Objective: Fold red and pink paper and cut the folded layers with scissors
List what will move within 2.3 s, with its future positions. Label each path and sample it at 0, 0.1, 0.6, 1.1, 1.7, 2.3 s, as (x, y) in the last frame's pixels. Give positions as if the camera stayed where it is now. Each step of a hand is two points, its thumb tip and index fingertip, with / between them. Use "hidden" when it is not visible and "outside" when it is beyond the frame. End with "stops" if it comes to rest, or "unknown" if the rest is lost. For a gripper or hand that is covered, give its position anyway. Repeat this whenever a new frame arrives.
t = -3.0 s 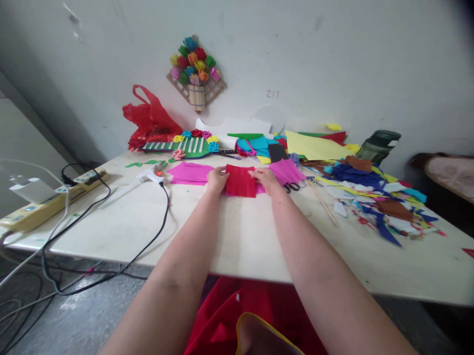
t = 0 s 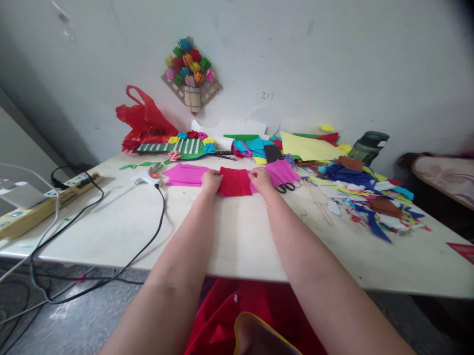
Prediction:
left hand: (222, 176)/(222, 175) (222, 176)/(222, 174) (224, 176)/(223, 175) (225, 176)/(221, 172) (223, 178)/(225, 175) (223, 187)/(229, 174)

